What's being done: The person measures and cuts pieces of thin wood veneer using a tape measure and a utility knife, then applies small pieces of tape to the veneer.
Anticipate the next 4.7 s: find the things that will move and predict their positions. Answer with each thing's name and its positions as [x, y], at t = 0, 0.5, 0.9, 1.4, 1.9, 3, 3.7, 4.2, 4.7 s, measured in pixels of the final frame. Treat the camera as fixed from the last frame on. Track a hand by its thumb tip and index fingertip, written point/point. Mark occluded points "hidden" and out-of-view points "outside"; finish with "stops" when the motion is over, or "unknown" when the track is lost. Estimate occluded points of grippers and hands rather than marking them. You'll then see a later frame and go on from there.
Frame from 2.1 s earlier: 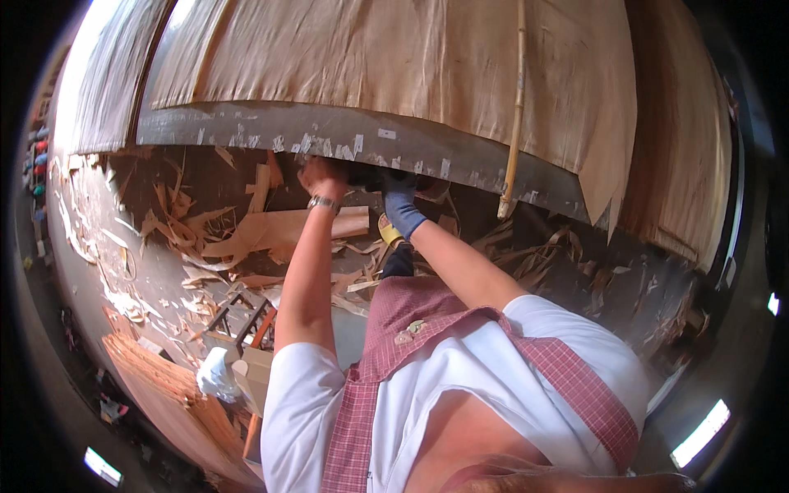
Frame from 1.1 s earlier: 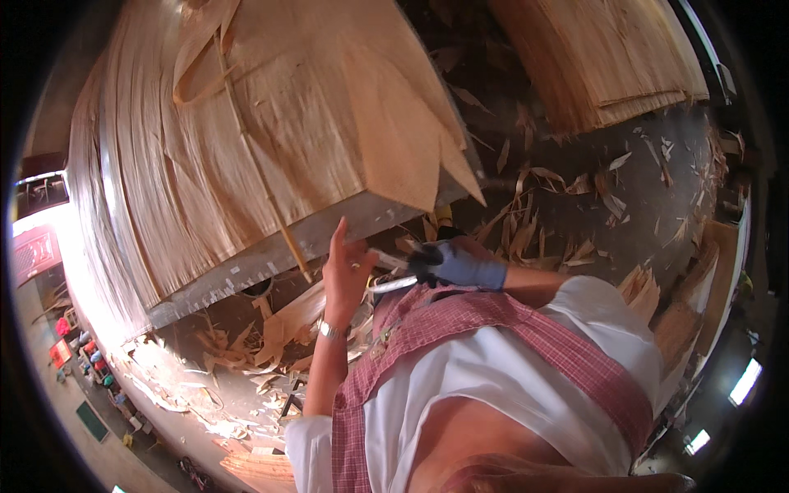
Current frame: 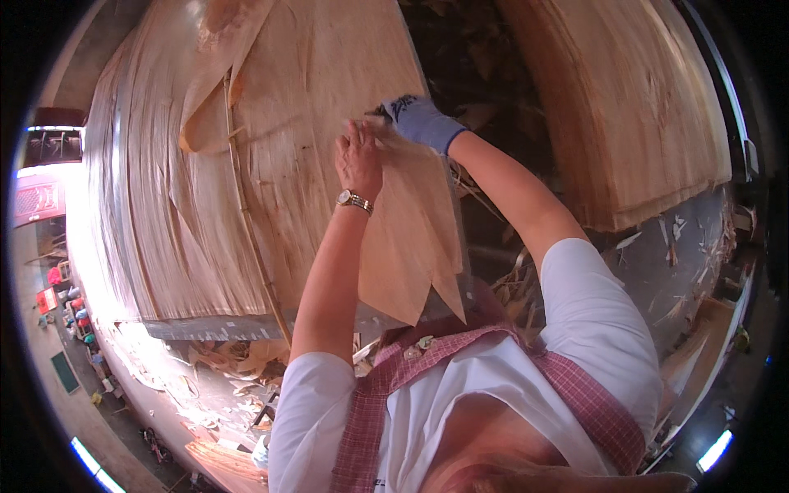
small dark utility knife: [376, 112] [415, 152] [417, 184] [371, 181] [476, 226] [499, 269] [367, 279] [401, 273] [435, 266]
long white perforated tape strip: [374, 122] [415, 171] [403, 192] [480, 232] [480, 265] [480, 266] [368, 380] [360, 284] [380, 328]
cut length of white tape: hidden hidden hidden hidden [405, 274] [405, 289] [363, 292] [384, 289] [384, 289]
pointed veneer offcut: [407, 299] [407, 299] [407, 299] [407, 299] [407, 299] [407, 299] [407, 299] [407, 299] [445, 298]
left hand: [364, 151]/[365, 123] [407, 195]/[408, 165] [378, 227]/[368, 207] [374, 233]/[364, 219] [339, 271]/[338, 279] [462, 276]/[446, 251] [372, 318]/[347, 310] [374, 292]/[354, 267] [430, 284]/[393, 253]
right hand: [385, 120]/[390, 110] [412, 166]/[425, 155] [426, 207]/[425, 204] [378, 197]/[382, 186] [475, 237]/[473, 237] [498, 273]/[493, 264] [390, 279]/[379, 269] [416, 274]/[403, 262] [452, 269]/[441, 256]

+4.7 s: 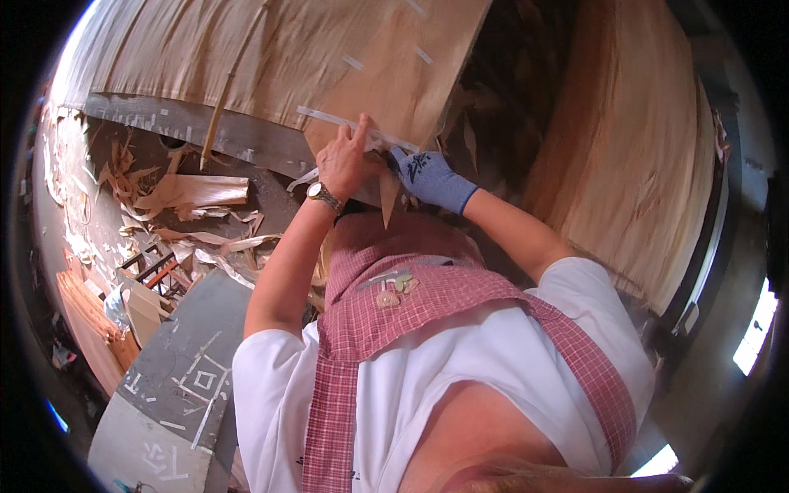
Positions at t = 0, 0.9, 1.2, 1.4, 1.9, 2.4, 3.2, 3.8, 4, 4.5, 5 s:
thin bamboo stick: [238, 59] [238, 59] [238, 59] [238, 59] [238, 59] [238, 59] outside [309, 1] outside outside outside
small dark utility knife: [390, 158] [388, 173] [371, 133] [373, 129] [397, 125] [297, 125] [309, 119] [298, 123] [302, 112] [291, 121] [275, 115]
long white perforated tape strip: [303, 180] [353, 187] [331, 176] [316, 168] [280, 150] [167, 166] [156, 126] [152, 127] stops
pointed veneer offcut: [385, 185] [350, 159] [359, 165] [365, 165] [286, 212] hidden hidden hidden hidden hidden hidden
large wrinkled veneer sheet: [290, 55] [290, 55] [290, 55] [290, 55] [290, 55] [290, 55] outside outside outside outside outside
left hand: [378, 166]/[365, 115] [358, 181]/[343, 155] [348, 170]/[353, 155] [359, 175]/[363, 165] [286, 155]/[280, 130] [158, 114]/[163, 115] [137, 85]/[139, 91] [137, 84]/[139, 88] [132, 85]/[136, 84] [124, 94]/[127, 100] [136, 92]/[137, 101]
right hand: [404, 170]/[400, 153] [395, 190]/[391, 160] [380, 143]/[390, 132] [374, 140]/[390, 131] [379, 128]/[424, 99] [295, 129]/[322, 113] [298, 123]/[338, 124] [289, 127]/[339, 134] [287, 118]/[340, 123] [284, 124]/[318, 119] [267, 110]/[288, 110]

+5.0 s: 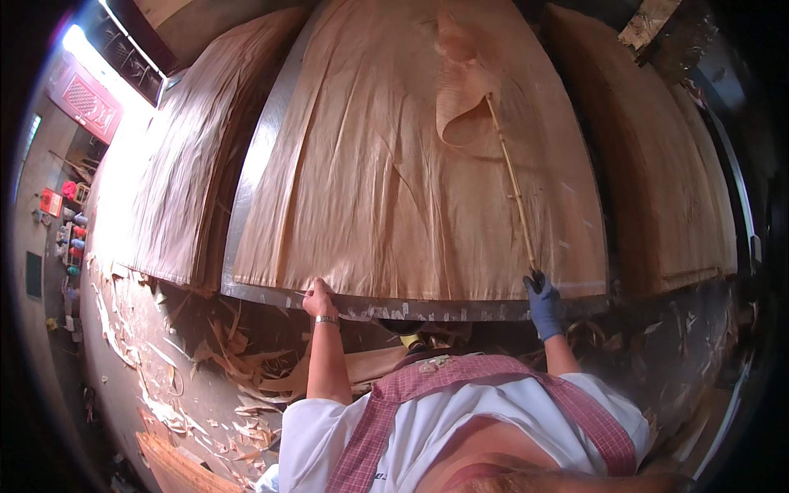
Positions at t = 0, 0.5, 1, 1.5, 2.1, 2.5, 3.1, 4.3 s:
thin bamboo stick: [513, 179] [606, 198] [572, 197] [474, 143] [300, 90] stops
small dark utility knife: [531, 282] [596, 267] [566, 261] [494, 237] [464, 332] [601, 317] [639, 238] hidden
long white perforated tape strip: [350, 317] [335, 325] [355, 356] [363, 358] [440, 347] [577, 311] [610, 238] [621, 120]
curled veneer piece with knot: [464, 86] [583, 75] hidden hidden hidden hidden [495, 93] [495, 93]
left hand: [316, 276]/[320, 286] [311, 291]/[318, 296] [334, 330]/[351, 330] [350, 344]/[367, 334] [475, 354]/[464, 322] [626, 311]/[616, 288] [628, 200]/[620, 195] [579, 43]/[570, 41]
right hand: [527, 280]/[537, 276] [593, 253]/[596, 262] [560, 256]/[561, 260] [488, 241]/[496, 240] [472, 338]/[465, 320] [601, 328]/[591, 316] [640, 246]/[635, 240] [630, 52]/[624, 49]

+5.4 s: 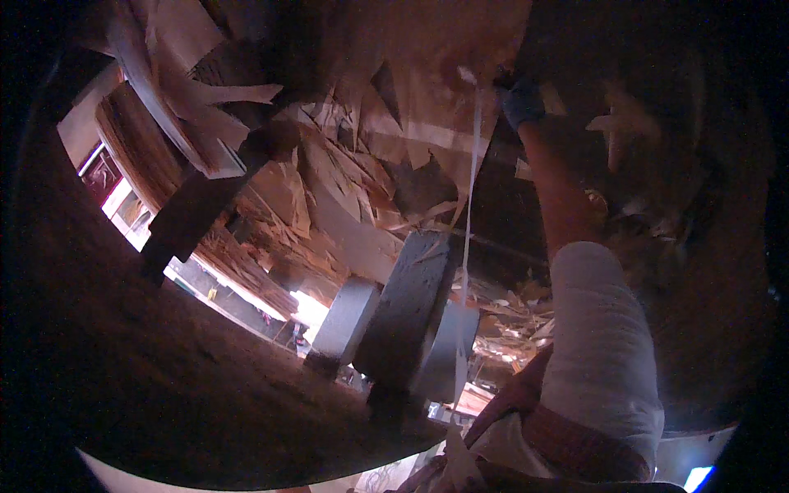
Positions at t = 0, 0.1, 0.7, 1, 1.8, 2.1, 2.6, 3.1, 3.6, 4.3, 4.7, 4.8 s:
small dark utility knife: hidden hidden hidden hidden hidden hidden hidden [221, 399] [341, 435] [380, 428] [333, 440] [367, 430]
curled veneer piece with knot: [432, 68] [432, 68] [432, 68] [455, 66] outside hidden outside [309, 446] stops
left hand: [240, 439]/[200, 400] [241, 440]/[203, 402] [259, 425]/[208, 405] [244, 433]/[194, 392] [254, 448]/[192, 445] unknown
right hand: [503, 82]/[514, 72] [508, 87]/[516, 77] [516, 110]/[529, 101] [503, 83]/[524, 73] outside unknown

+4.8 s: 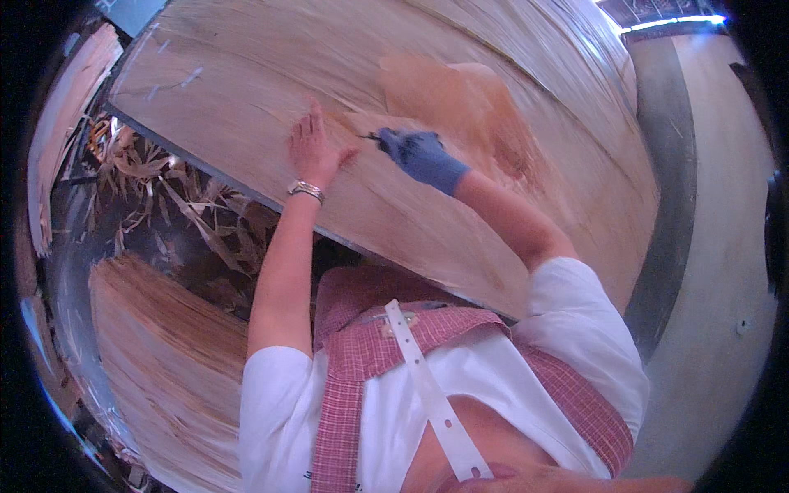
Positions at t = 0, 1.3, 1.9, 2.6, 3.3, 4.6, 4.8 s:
small dark utility knife: [372, 137] [466, 186] [497, 144] [489, 204] [413, 142] [383, 130] [330, 113]
long white perforated tape strip: [428, 388] [428, 388] [428, 388] [428, 388] [390, 199] [386, 147] hidden
curled veneer piece with knot: [456, 123] [456, 123] [457, 111] [534, 126] stops
left hand: [351, 147]/[315, 100] [381, 187]/[375, 144] [391, 184]/[383, 134] [390, 180]/[388, 133] [390, 182]/[390, 141] [400, 216]/[407, 195] [332, 159]/[330, 131]
right hand: [391, 149]/[390, 146] [467, 193]/[475, 191] [498, 161]/[506, 159] [530, 190]/[512, 168] [399, 154]/[395, 159] [386, 151]/[385, 144] [335, 128]/[348, 120]

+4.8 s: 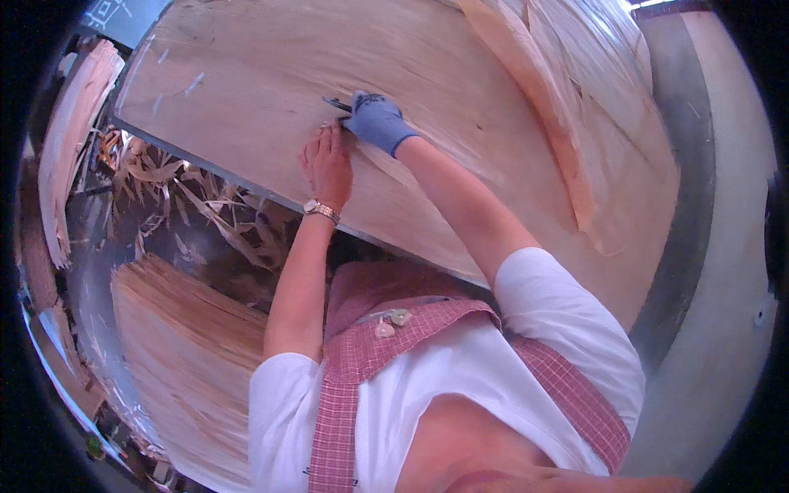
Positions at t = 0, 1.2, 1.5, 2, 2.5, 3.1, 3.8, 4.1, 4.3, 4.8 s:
thin bamboo stick: outside outside outside outside outside outside [372, 80] [386, 32] [396, 9] outside
small dark utility knife: [339, 105] [527, 108] [550, 63] [387, 56] [160, 31] [181, 34] hidden hidden hidden hidden
curled veneer piece with knot: [542, 99] [540, 93] [541, 70] [418, 14] [370, 58] [370, 58] [370, 58] [370, 58] [370, 58] hidden
left hand: [345, 151]/[340, 123] [376, 197]/[381, 172] [369, 196]/[373, 173] [160, 195]/[159, 180] [101, 177]/[104, 176] [84, 125]/[86, 123] [149, 3]/[150, 4] outside outside outside
right hand: [345, 120]/[359, 111] [513, 114]/[534, 109] [556, 76]/[562, 82] [390, 57]/[414, 47] [157, 31]/[163, 25] [177, 35]/[191, 24] outside outside outside outside

